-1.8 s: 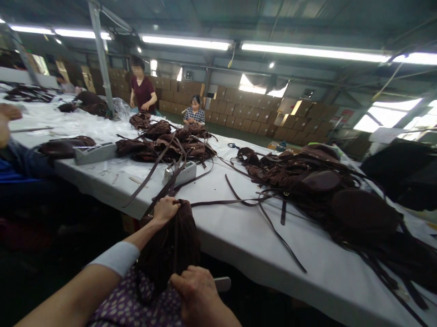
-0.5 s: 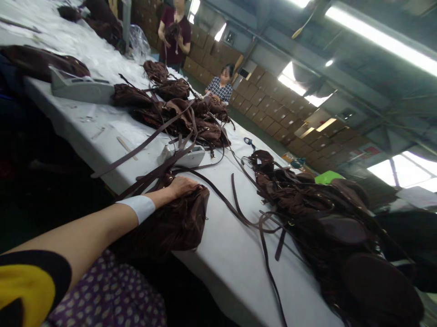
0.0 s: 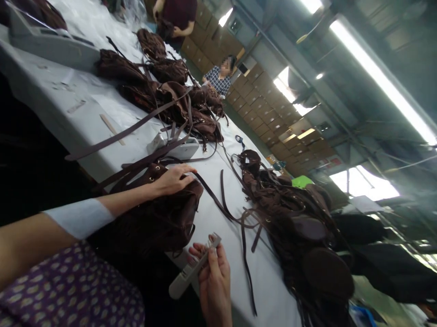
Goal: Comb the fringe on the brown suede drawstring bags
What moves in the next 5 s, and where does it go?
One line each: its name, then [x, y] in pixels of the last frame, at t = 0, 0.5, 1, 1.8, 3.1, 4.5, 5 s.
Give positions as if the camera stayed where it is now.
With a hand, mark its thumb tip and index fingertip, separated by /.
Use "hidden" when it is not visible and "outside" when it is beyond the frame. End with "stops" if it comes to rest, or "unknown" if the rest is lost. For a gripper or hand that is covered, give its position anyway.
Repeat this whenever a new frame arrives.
brown suede fringed drawstring bag: [158, 218] [154, 204] [156, 226] [143, 236] [121, 262] outside outside
small light gray comb: [197, 265] [202, 229] [212, 211] [161, 251] [173, 302] [85, 265] outside
left hand: [196, 178]/[198, 173] [204, 215]/[201, 217] [192, 197]/[195, 194] [180, 204]/[179, 201] [182, 200]/[172, 197] outside unknown
right hand: [213, 246]/[211, 238] [201, 229]/[203, 218] [214, 212]/[214, 208] [166, 258]/[159, 247] [174, 320]/[170, 302] [109, 282]/[111, 254] [9, 303]/[13, 261]

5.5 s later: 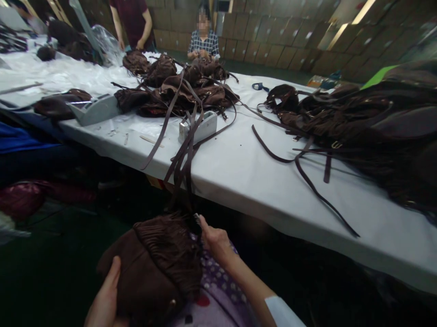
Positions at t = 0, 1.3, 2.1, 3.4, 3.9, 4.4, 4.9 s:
brown suede fringed drawstring bag: [152, 268] [147, 269] [169, 227] hidden [184, 192] [195, 214] [196, 204]
small light gray comb: [197, 219] [215, 225] [206, 226] [225, 231] [238, 187] [259, 187] [261, 235]
left hand: [126, 259]/[136, 253] [121, 256]/[127, 252] [168, 206]/[166, 196] unknown
right hand: [205, 236]/[200, 219] [217, 236]/[210, 225] [219, 225]/[208, 222] [239, 239]/[229, 238] [198, 216]/[189, 212] [217, 213]/[212, 213] [226, 246]/[219, 245]

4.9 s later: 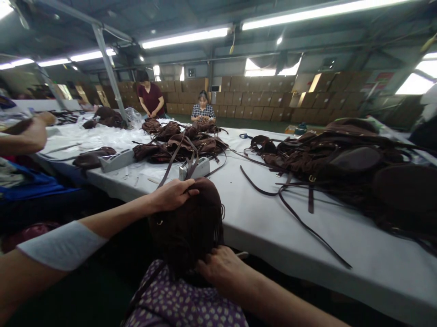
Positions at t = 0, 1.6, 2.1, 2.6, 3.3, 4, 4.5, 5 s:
brown suede fringed drawstring bag: [186, 225] [160, 246] [139, 284] [148, 260] [159, 266] [163, 277] [151, 284] [148, 288]
small light gray comb: [240, 255] [187, 251] [168, 261] [173, 274] [207, 277] [202, 259] [199, 258] [205, 264]
left hand: [197, 189]/[197, 188] [153, 214]/[158, 212] [136, 280]/[139, 277] [126, 295]/[125, 296] [186, 279]/[178, 267] [180, 276]/[182, 259] [179, 277]/[179, 264] [175, 271]/[171, 265]
right hand: [211, 267]/[206, 267] [174, 272]/[178, 262] [164, 288]/[164, 282] [180, 289]/[177, 288] [209, 288]/[211, 289] [209, 263]/[205, 266] [203, 259]/[200, 264] [207, 264]/[205, 270]

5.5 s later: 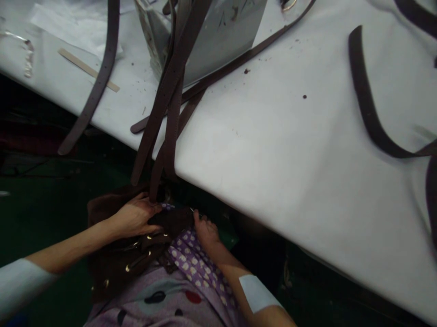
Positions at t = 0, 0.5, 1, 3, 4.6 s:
brown suede fringed drawstring bag: [130, 245] [132, 250] [124, 246] [114, 246] [122, 242]
small light gray comb: [195, 213] [191, 207] [210, 207] [190, 211] [207, 213]
left hand: [160, 226]/[160, 214] [177, 252]/[178, 244] [160, 236]/[167, 224] [161, 232]/[158, 238] [175, 223]/[174, 209]
right hand: [200, 225]/[195, 213] [197, 219]/[194, 209] [205, 224]/[202, 214] [199, 217]/[196, 212] [209, 226]/[206, 219]

